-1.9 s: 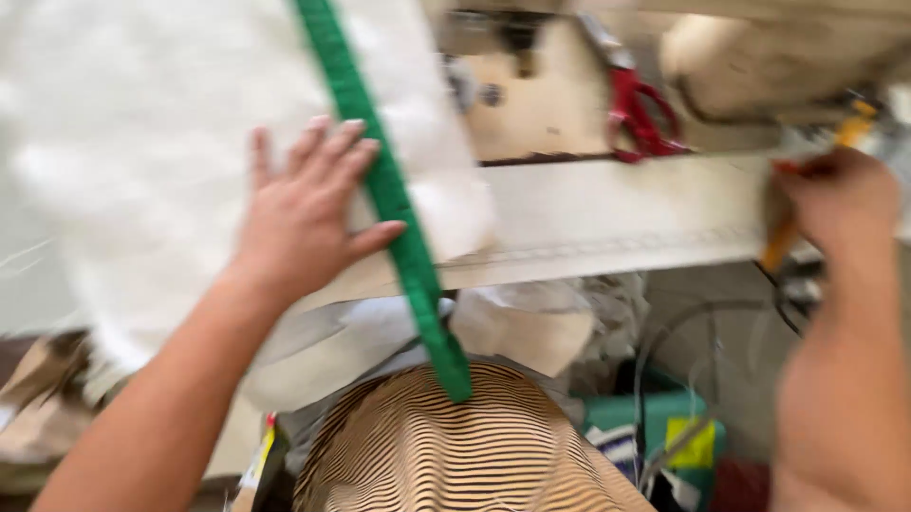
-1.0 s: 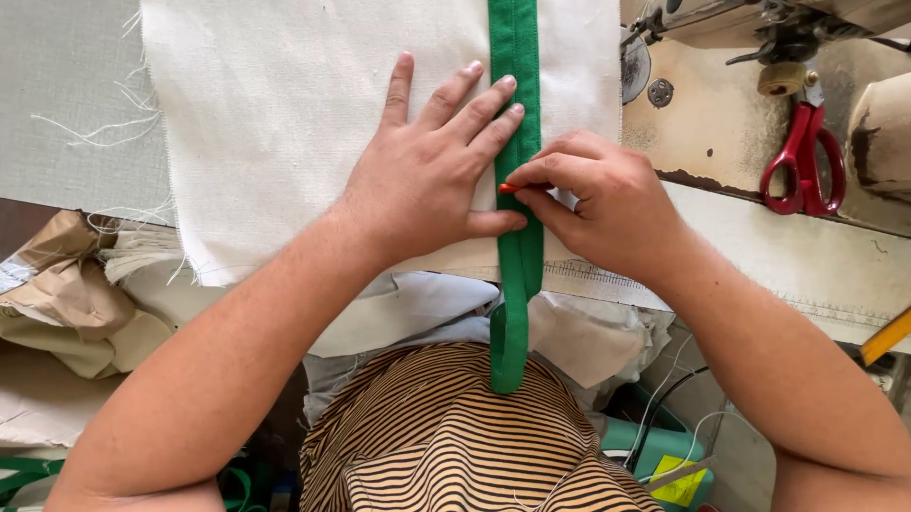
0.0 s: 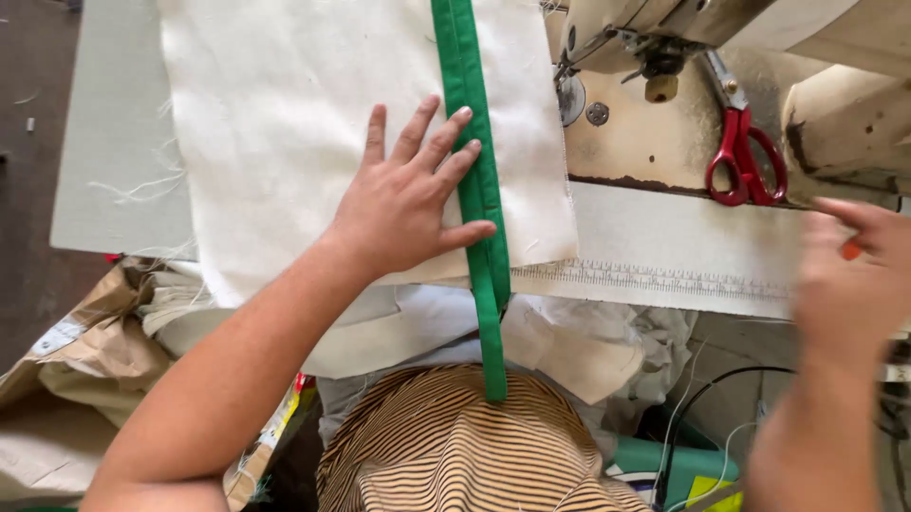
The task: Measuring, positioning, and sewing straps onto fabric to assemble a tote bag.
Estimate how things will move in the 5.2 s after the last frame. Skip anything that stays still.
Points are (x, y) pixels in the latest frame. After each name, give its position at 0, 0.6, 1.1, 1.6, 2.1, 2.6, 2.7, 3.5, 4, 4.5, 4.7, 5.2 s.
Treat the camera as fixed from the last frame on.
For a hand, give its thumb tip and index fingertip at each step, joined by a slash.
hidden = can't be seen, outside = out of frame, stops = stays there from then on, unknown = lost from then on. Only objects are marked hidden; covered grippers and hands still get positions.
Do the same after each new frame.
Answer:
white canvas fabric panel: (363, 114) (318, 139) (466, 267) (588, 260) (595, 230) (629, 202) (629, 195) (627, 174) (633, 183) (647, 179) stops
green fabric strap: (477, 164) (269, 236) (385, 268) (501, 265) (494, 246) (533, 222) (531, 213) (531, 200) (532, 198) (543, 188) stops
left hand: (496, 231)/(478, 142) (257, 184)/(207, 111) (403, 282)/(397, 221) (521, 295)/(509, 247) (473, 164)/(447, 72) (535, 230)/(524, 143) (526, 228)/(519, 135) (525, 239)/(529, 135) (530, 224)/(529, 131) (538, 203)/(542, 110) (540, 202)/(543, 108) (538, 196)/(541, 103)
right hand: (824, 212)/(824, 200) (391, 143)/(391, 81) (543, 329)/(543, 280) (566, 223)/(564, 181) (503, 236)/(502, 171) (530, 226)/(544, 165) (529, 219)/(539, 155) (528, 211)/(530, 138) (529, 213)/(535, 141) (541, 199)/(550, 123) (541, 194)/(551, 119) unknown

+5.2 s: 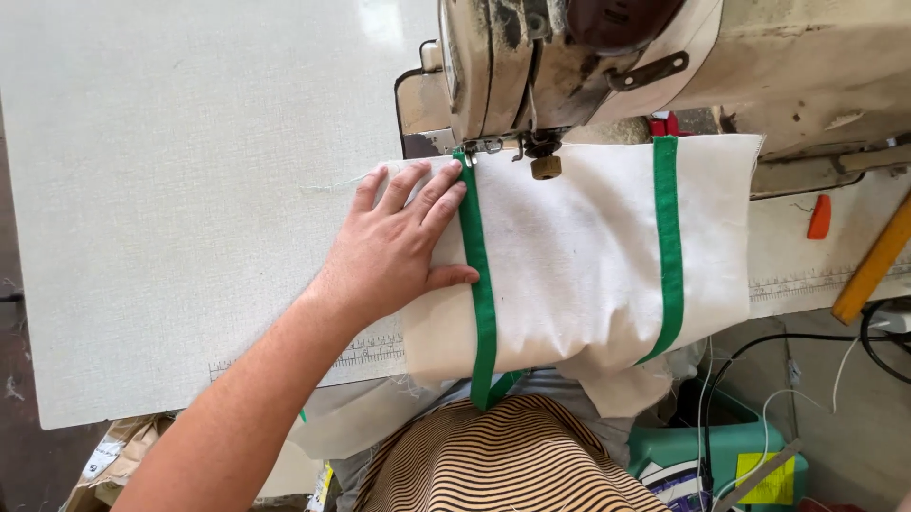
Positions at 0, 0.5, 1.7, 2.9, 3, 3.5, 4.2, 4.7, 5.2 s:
white canvas fabric panel: (572, 259) (569, 265) (552, 281) (568, 273) (567, 263) (568, 257) (535, 275) (530, 274) (529, 267)
green fabric strap: (478, 270) (479, 284) (480, 298) (482, 299) (481, 290) stops
red-handled scissors: (665, 125) (665, 125) (665, 125) (665, 125) (665, 125) (665, 125) (665, 125) (704, 135) (676, 402)
left hand: (478, 275)/(459, 184) (476, 281)/(458, 191) (494, 361)/(478, 306) (494, 369)/(486, 308) (465, 324)/(459, 289) (459, 262)/(452, 258) (467, 271)/(460, 274) (455, 270)/(448, 274) (455, 267)/(446, 274)

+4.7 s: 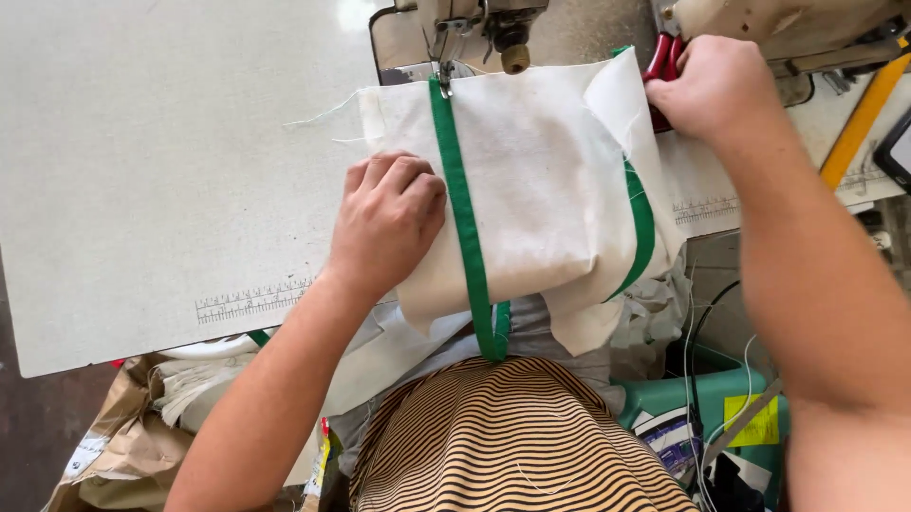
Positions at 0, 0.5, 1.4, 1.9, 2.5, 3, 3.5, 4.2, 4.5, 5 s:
white canvas fabric panel: (512, 192) (511, 185) (514, 186) (514, 186) (514, 193) (517, 181) (528, 154) (532, 157) (531, 155) (519, 131)
green fabric strap: (464, 220) (464, 220) (464, 220) (464, 220) (462, 211) (461, 201) (460, 190) (458, 186) (459, 185) (455, 163)
red-handled scissors: (666, 50) (652, 293) (779, 234) (702, 135) (697, 105) stops
left hand: (440, 187)/(434, 192) (440, 186)/(432, 193) (266, 147)/(242, 117) (391, 195)/(339, 131) (473, 222)/(444, 137) (473, 209)/(444, 126) (475, 200)/(439, 105) (456, 264)/(436, 180) (472, 234)/(445, 162) (466, 203)/(439, 132)
right hand: (656, 88)/(678, 101) (669, 346)/(674, 357) (759, 292)/(803, 292) (693, 184)/(722, 159) (483, 236)/(475, 177) (480, 237)/(465, 167) (469, 196)/(457, 128) (481, 239)/(467, 188) (482, 257)/(470, 197) (477, 232)/(465, 168)

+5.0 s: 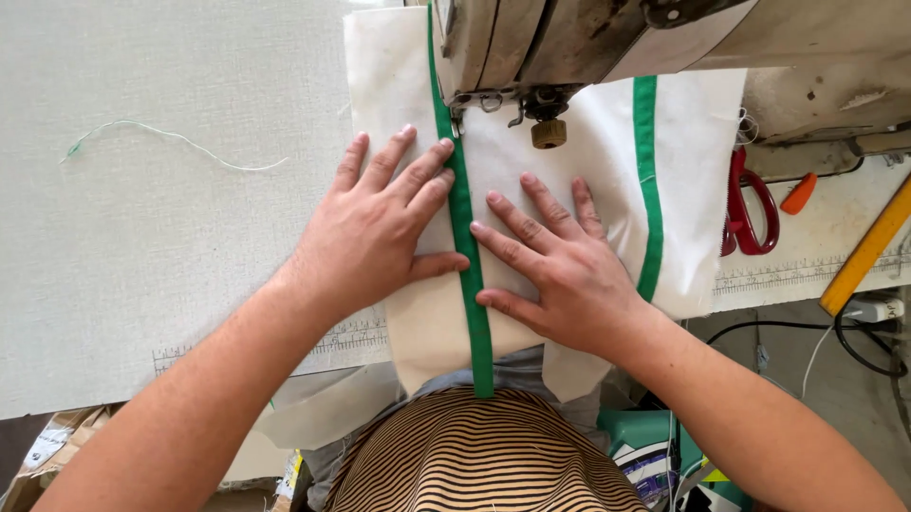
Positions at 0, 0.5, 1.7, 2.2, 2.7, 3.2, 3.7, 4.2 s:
white canvas fabric panel: (538, 185) (535, 166) (552, 172) (560, 174) (567, 171) (556, 165) (534, 130) (544, 120)
green fabric strap: (461, 206) (460, 201) (457, 210) (461, 221) (466, 225) (463, 218) (448, 189) (457, 193)
left hand: (470, 266)/(446, 179) (473, 248)/(454, 155) (475, 350)/(467, 234) (420, 351)/(396, 259) (485, 278)/(462, 198) (478, 309)/(455, 201) (466, 261)/(439, 147) (471, 255)/(455, 174)
right hand: (480, 298)/(473, 226) (589, 190)/(579, 145) (540, 265)/(557, 181) (488, 372)/(472, 350) (504, 372)/(476, 356) (498, 384)/(479, 322) (482, 328)/(464, 270) (491, 308)/(464, 262)

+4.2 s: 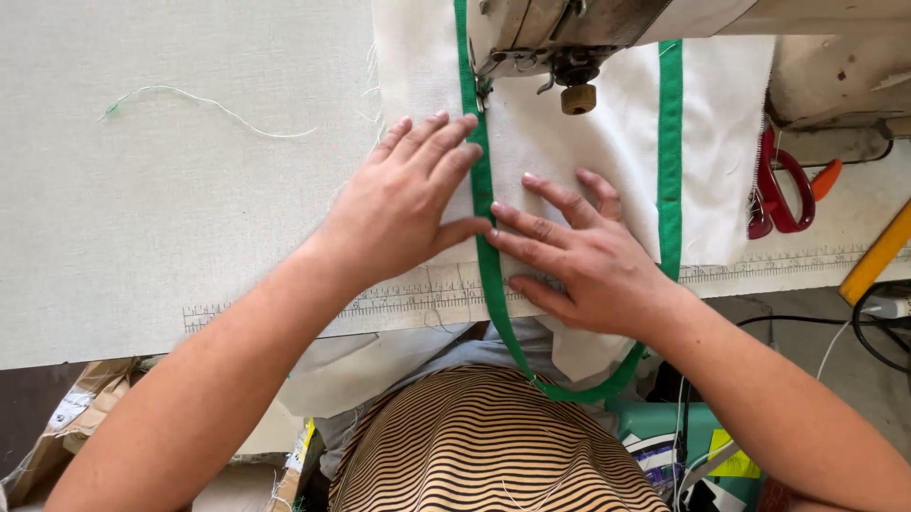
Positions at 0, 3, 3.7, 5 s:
white canvas fabric panel: (569, 92) hidden (330, 55) (330, 61)
green fabric strap: (480, 164) (467, 100) (365, 126) (362, 129)
right hand: (510, 278)/(485, 231) (534, 277)/(513, 215) (492, 176)/(497, 114) (516, 157)/(499, 114)

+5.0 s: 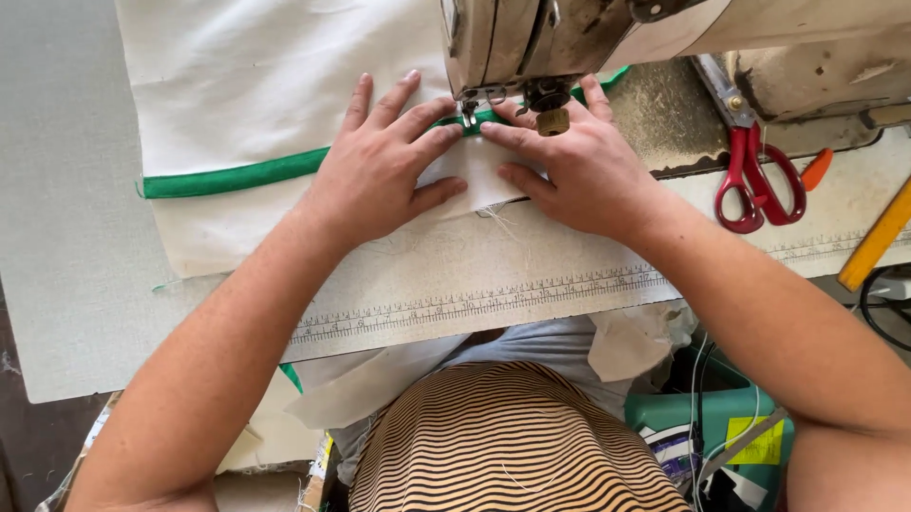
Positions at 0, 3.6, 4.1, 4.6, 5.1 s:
white canvas fabric panel: (320, 92) (356, 242) (362, 244) (358, 243) (355, 229)
green fabric strap: (356, 154) (469, 237) (472, 240) (473, 242) (473, 230)
left hand: (466, 183)/(456, 130) (474, 201)/(457, 139) (478, 204)/(460, 139) (484, 225)/(457, 144) (481, 208)/(456, 125)

